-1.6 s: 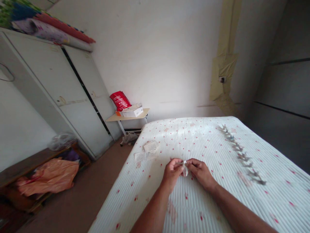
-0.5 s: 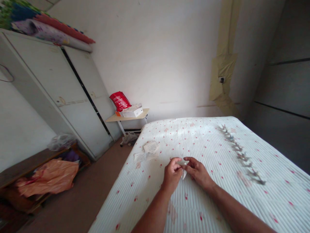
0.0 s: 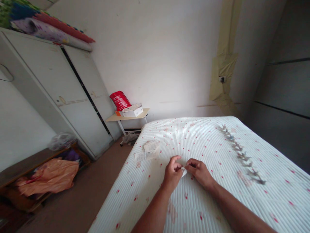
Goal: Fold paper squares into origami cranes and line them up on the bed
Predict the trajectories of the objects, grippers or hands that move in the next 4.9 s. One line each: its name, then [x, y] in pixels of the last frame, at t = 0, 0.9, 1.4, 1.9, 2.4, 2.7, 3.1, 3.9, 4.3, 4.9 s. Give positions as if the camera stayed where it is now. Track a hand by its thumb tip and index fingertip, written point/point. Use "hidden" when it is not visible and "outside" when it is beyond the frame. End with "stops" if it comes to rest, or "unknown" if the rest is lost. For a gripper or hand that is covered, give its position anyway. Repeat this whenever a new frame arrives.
left hand: [184, 170]/[181, 159] [181, 173]/[182, 159] [180, 172]/[184, 174] [182, 176]/[184, 176] [181, 178]/[186, 175] [182, 179]/[185, 176] [182, 178]/[184, 179] [182, 178]/[185, 175] [177, 179]/[179, 179] [181, 169]/[179, 167]
right hand: [186, 166]/[188, 170] [188, 169]/[189, 174] [191, 170]/[191, 171] [191, 172]/[183, 171] [193, 174]/[187, 174] [199, 171]/[190, 171] [189, 170]/[187, 174] stops

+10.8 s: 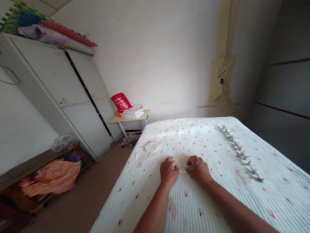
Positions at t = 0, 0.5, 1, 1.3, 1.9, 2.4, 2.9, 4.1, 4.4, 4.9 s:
left hand: [175, 168]/[178, 169] [181, 171]/[178, 168] [181, 171]/[178, 168] [182, 171]/[178, 168] [181, 169]/[178, 168] [178, 169]/[178, 168] [178, 169]/[178, 168] [182, 171]/[179, 168] stops

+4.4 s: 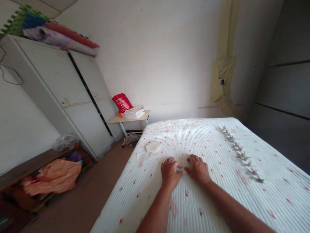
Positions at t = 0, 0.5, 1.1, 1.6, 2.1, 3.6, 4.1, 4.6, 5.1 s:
left hand: [181, 172]/[181, 168] [182, 172]/[182, 170] [182, 172]/[182, 168] [180, 173]/[181, 169] [178, 169]/[180, 169] [182, 171]/[185, 168] [184, 171]/[185, 166] stops
right hand: [189, 167]/[188, 161] [190, 170]/[187, 165] [190, 169]/[186, 168] [190, 169]/[186, 168] [191, 168]/[187, 165] [189, 171]/[188, 171] stops

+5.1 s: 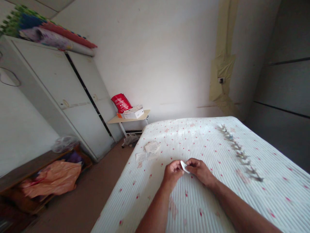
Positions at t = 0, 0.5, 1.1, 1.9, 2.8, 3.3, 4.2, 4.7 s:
left hand: [185, 172]/[185, 164] [185, 172]/[185, 164] [185, 169]/[186, 164] [183, 169]/[186, 164] stops

